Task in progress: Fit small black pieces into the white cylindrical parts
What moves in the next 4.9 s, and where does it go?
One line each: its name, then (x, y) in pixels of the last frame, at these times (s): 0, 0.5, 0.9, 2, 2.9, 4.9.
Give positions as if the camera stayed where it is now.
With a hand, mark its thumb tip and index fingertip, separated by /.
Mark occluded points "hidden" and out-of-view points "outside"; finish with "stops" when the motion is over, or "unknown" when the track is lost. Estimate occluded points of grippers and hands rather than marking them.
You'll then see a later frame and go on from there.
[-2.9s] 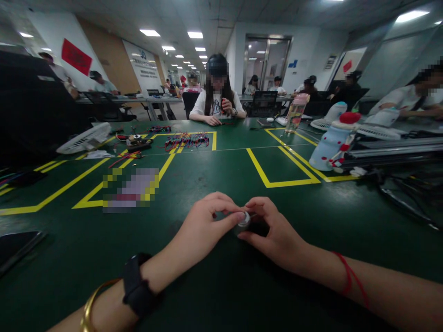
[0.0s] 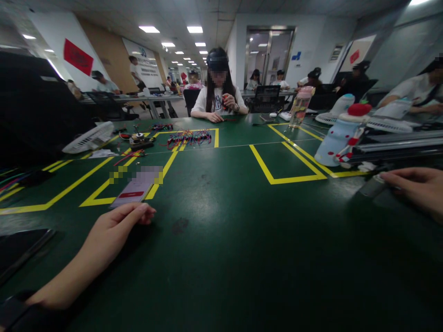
white-topped metal cylinder: (371, 187) (371, 187) (368, 186) (247, 220) (261, 212) (369, 184)
small black ring piece: (379, 176) hidden hidden hidden (238, 225) hidden
left hand: (150, 207)/(153, 212) (149, 208)/(153, 213) (151, 208)/(154, 214) (248, 214)/(255, 212) (211, 204)/(213, 208) (153, 207)/(155, 211)
right hand: (385, 176)/(393, 178) (371, 182)/(380, 180) (367, 184)/(378, 176) (250, 232)/(249, 202) (265, 219)/(261, 191) unknown

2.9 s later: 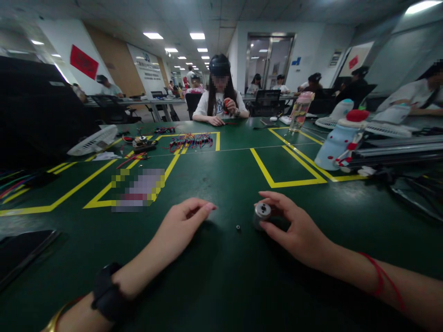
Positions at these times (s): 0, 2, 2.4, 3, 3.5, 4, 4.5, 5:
white-topped metal cylinder: (261, 215) (367, 189) (367, 189) (367, 189) (367, 189) (353, 182) (248, 225) (251, 224)
small black ring piece: (238, 228) hidden (381, 179) (373, 176) (337, 189) (296, 202) (249, 218) (246, 223)
left hand: (212, 207)/(214, 211) (155, 209)/(156, 213) (153, 210)/(156, 214) (153, 210)/(155, 214) (154, 211)/(156, 214) (156, 210)/(158, 215) (162, 214)/(163, 216) (252, 215)/(257, 217)

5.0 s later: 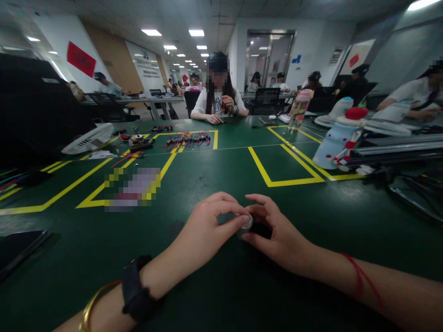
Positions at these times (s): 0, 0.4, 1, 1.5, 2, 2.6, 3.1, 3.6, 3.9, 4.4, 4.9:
white-topped metal cylinder: (246, 224) (246, 219) (334, 186) (361, 187) (361, 187) (361, 187) (361, 187) (361, 187) (361, 187) (360, 187) (299, 194)
small black ring piece: (242, 222) (240, 226) (236, 232) (236, 232) (359, 164) (368, 177) (370, 176) (370, 176) (370, 176) hidden hidden
left hand: (247, 215)/(252, 217) (237, 234)/(238, 232) (147, 207)/(153, 211) (156, 210)/(160, 215) (163, 214)/(165, 221) stops
right hand: (246, 238)/(245, 199) (249, 232)/(247, 197) (330, 186)/(333, 171) (271, 224)/(265, 205) (357, 170)/(358, 167) (372, 177)/(376, 178) (374, 177)/(376, 176) (376, 178)/(382, 178) (374, 180)/(372, 177) (354, 189)/(374, 179) (301, 202)/(304, 183)

